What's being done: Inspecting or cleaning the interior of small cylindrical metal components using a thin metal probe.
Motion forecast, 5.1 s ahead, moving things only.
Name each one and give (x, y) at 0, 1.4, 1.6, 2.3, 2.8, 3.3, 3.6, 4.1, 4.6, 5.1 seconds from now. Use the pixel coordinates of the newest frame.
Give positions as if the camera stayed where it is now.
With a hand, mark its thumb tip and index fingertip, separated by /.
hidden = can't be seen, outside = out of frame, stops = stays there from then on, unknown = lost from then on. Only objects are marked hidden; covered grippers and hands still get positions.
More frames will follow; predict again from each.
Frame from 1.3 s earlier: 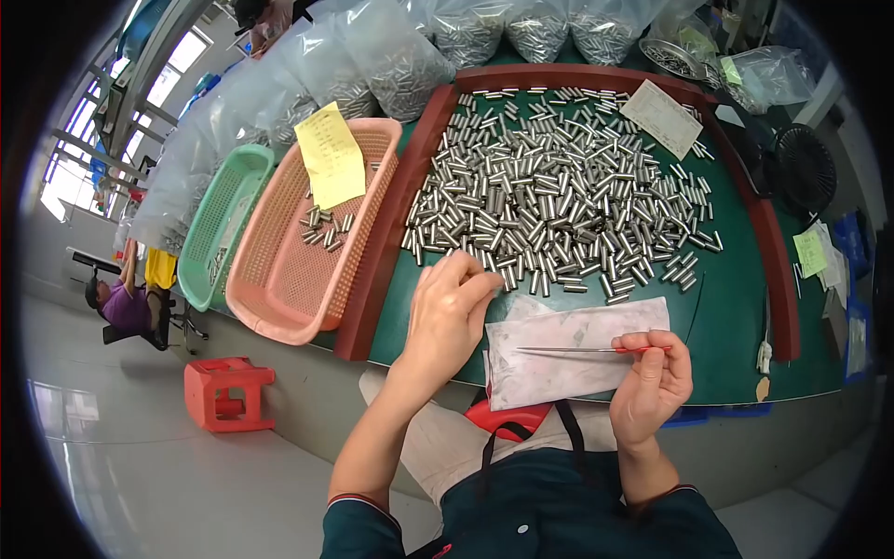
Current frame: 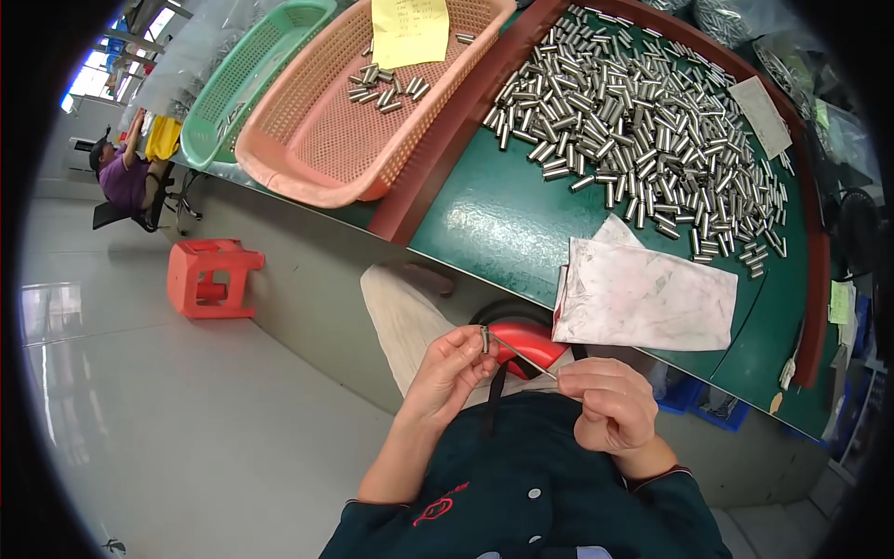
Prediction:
thin metal probe with red handle: (545, 370) (549, 369) (554, 380) (540, 381) (530, 382) (524, 384) (513, 376) (531, 372) (527, 370) (536, 373)
small steel cylinder: (485, 340) (496, 345) (497, 345) (489, 333) (487, 332) (482, 325) (468, 318) (468, 314) (477, 318) (486, 325)
left hand: (472, 338)/(483, 335) (483, 341)/(497, 340) (485, 343)/(498, 344) (490, 341)/(484, 335) (488, 342)/(480, 333) (486, 336)/(475, 330) (475, 326)/(466, 323) (472, 325)/(464, 318) (480, 330)/(472, 321) (482, 336)/(478, 328)
right hand: (570, 394)/(579, 391) (566, 395)/(582, 385) (577, 412)/(594, 397) unknown

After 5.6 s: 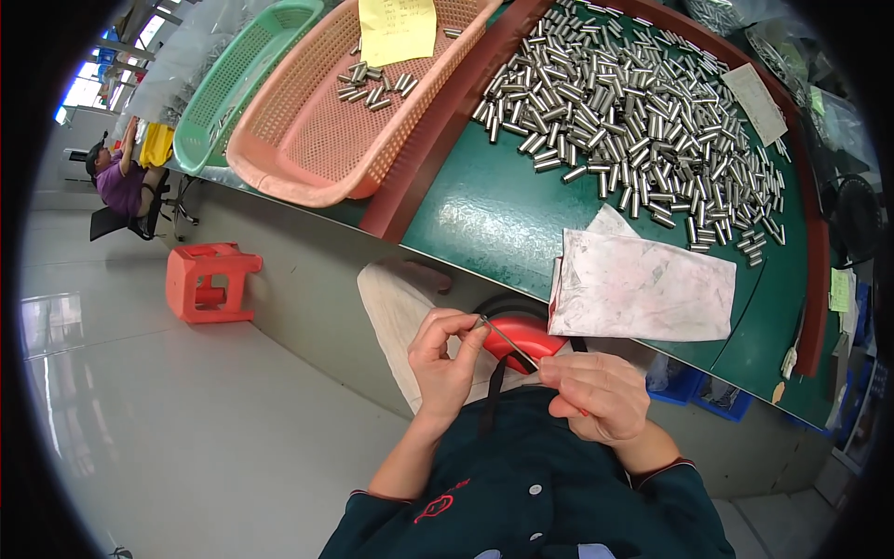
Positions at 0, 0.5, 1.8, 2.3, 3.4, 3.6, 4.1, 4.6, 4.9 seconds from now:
thin metal probe with red handle: (534, 366) (534, 375) (543, 369) (536, 372) (691, 294) (698, 297) (699, 298) (692, 298) (682, 295)
small steel cylinder: (482, 321) (483, 314) (485, 325) (478, 323) (598, 298) (596, 276) (600, 277) (543, 271) (453, 318)
left hand: (476, 331)/(471, 323) (476, 323)/(470, 315) (478, 331)/(488, 324) (472, 325)/(482, 319) (573, 306)/(595, 294) (574, 281)/(591, 273) (587, 284)/(592, 274) (527, 275)/(529, 259) (439, 323)/(441, 312)
right hand: (536, 409)/(551, 381) (543, 428)/(558, 406) (551, 404)/(569, 383) (550, 413)/(565, 398) (749, 324)/(750, 300) (748, 325)/(749, 299) (746, 323)/(746, 299) (745, 323)/(745, 299) (753, 326)/(752, 298)

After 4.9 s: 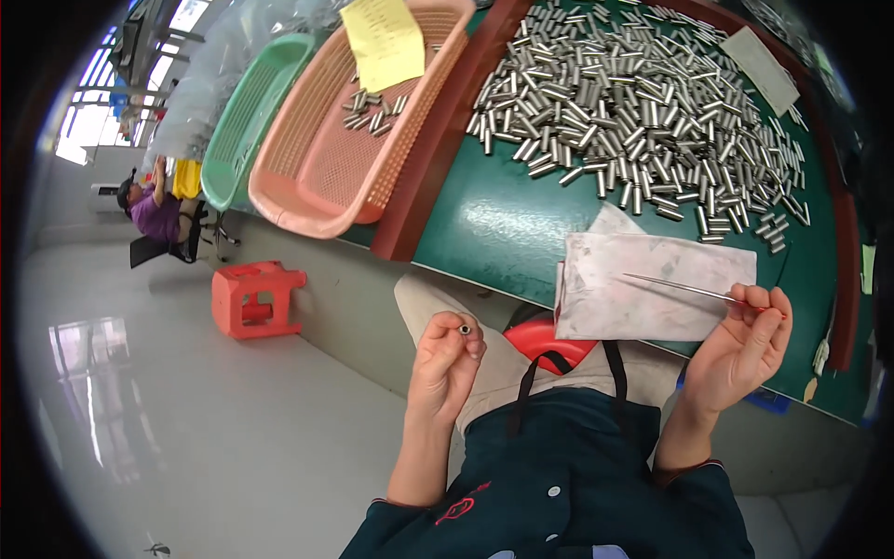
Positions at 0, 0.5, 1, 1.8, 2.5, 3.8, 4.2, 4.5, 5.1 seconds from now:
small steel cylinder: (464, 330) (468, 323) (480, 321) (471, 323) (476, 323) (466, 317) (454, 316) (467, 321) (461, 313)
left hand: (450, 335)/(452, 325) (457, 328)/(463, 322) (465, 325)/(474, 320) (460, 328)/(464, 327) (460, 329)/(465, 327) (452, 325)/(457, 315) (444, 322)/(450, 305) (447, 323)/(452, 320) (448, 315)/(453, 314)

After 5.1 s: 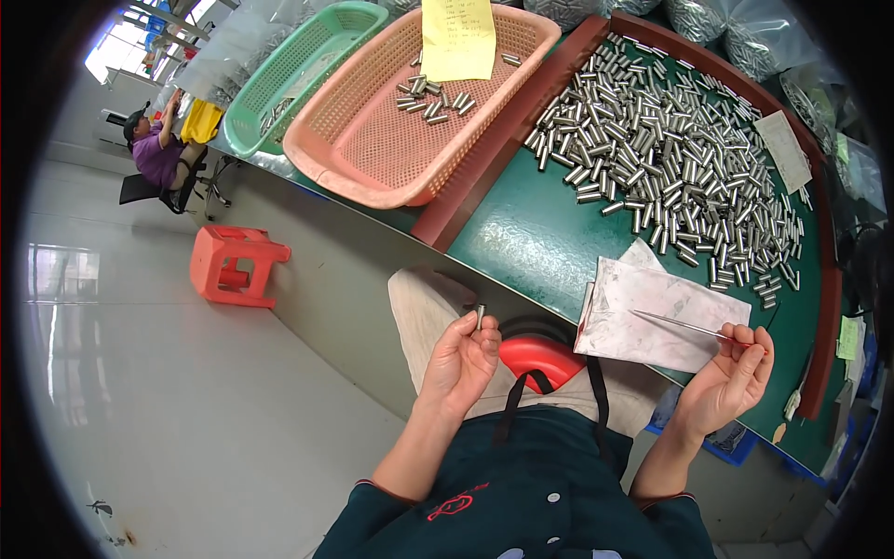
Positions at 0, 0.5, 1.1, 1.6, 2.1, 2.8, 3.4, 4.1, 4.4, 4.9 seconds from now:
thin metal probe with red handle: (696, 328) (696, 336) (696, 341) (693, 342) (690, 344) (551, 388) (544, 380) (564, 388) (571, 402) (553, 387)
small steel cylinder: (479, 317) (389, 136) hidden hidden hidden hidden hidden hidden hidden hidden
small steel cylinder: hidden hidden hidden hidden (572, 321) (510, 346) (503, 340) (506, 351) (493, 329) (503, 340)
left hand: (466, 317)/(471, 316) (378, 156)/(374, 145) (614, 231)/(615, 228) (610, 226)/(623, 219) (563, 326)/(565, 307) (498, 350)/(505, 344) (495, 346)/(497, 337) (502, 358)/(510, 355) (489, 337)/(492, 334) (504, 351)/(496, 343)
right hand: (757, 354)/(755, 328) (746, 354)/(746, 334) (738, 356)/(740, 339) unknown

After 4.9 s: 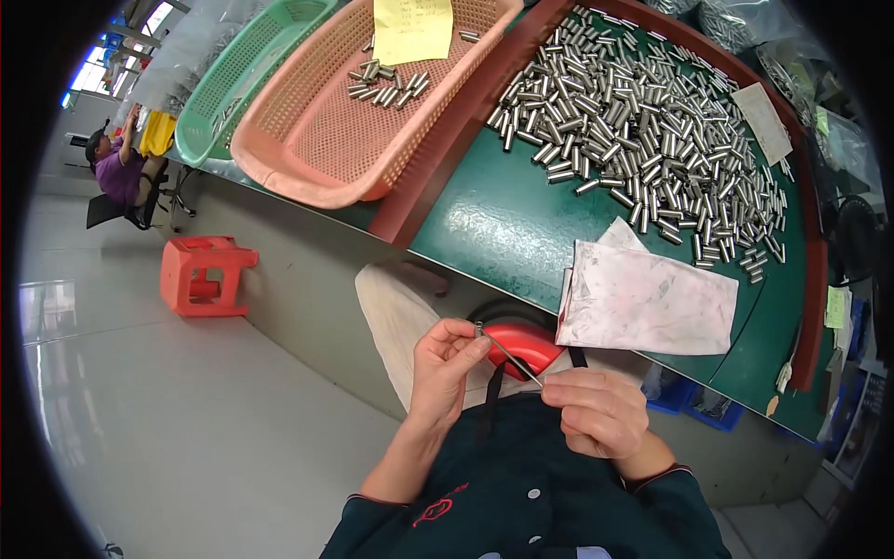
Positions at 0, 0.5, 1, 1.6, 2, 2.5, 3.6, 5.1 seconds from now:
thin metal probe with red handle: (536, 380) (530, 381) (524, 386) (536, 382) (537, 386) (533, 396) (534, 386) (585, 403)
small steel cylinder: (478, 330) (483, 331) (471, 325) (472, 324) (482, 333) (471, 321) (482, 335) (506, 307)
left hand: (480, 341)/(471, 333) (486, 343)/(476, 334) (479, 336)/(464, 331) (472, 334)/(463, 326) (481, 344)/(472, 332) (473, 336)/(464, 330) (476, 342)/(483, 330) (478, 307)/(488, 297)
right hand: (547, 422)/(560, 410) (533, 422)/(544, 404) (528, 433)/(544, 414) (543, 425)/(561, 408) (539, 428)/(560, 411) (539, 458)/(559, 436) (538, 436)/(562, 415) (601, 483)/(626, 464)

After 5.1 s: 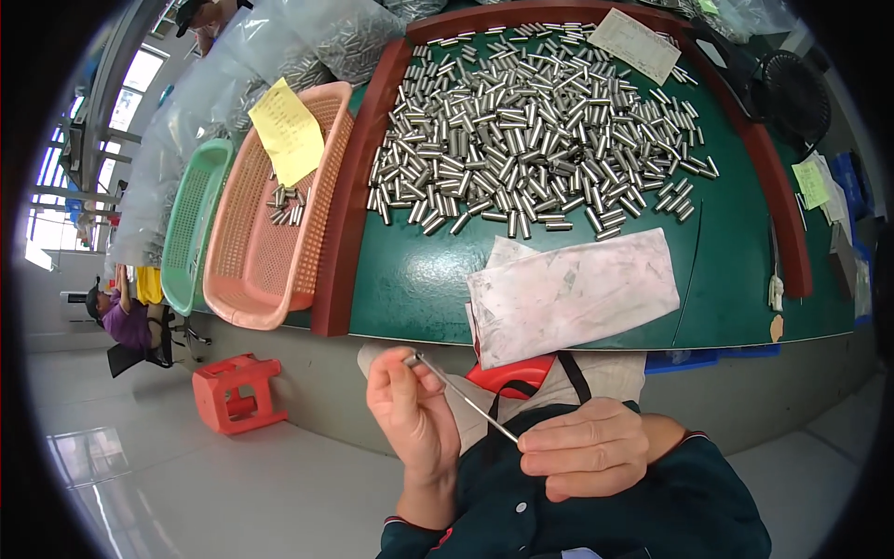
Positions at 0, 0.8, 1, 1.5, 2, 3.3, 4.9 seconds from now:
thin metal probe with red handle: (492, 421) (527, 386) (549, 394) (520, 406) (636, 309) (619, 300) hidden
small steel cylinder: (413, 359) (431, 327) (452, 329) (424, 340) (454, 328) (383, 389) (447, 371)
left hand: (388, 367)/(397, 356) (405, 338)/(417, 323) (431, 342)/(433, 321) (407, 350)/(404, 336) (456, 326)/(436, 321) (369, 393)/(374, 381) (431, 374)/(441, 370)
right hand: (541, 488)/(547, 468) (557, 457)/(571, 436) (566, 472)/(591, 437) (547, 473)/(557, 455) (709, 341)/(705, 307) (694, 293)/(683, 269) unknown

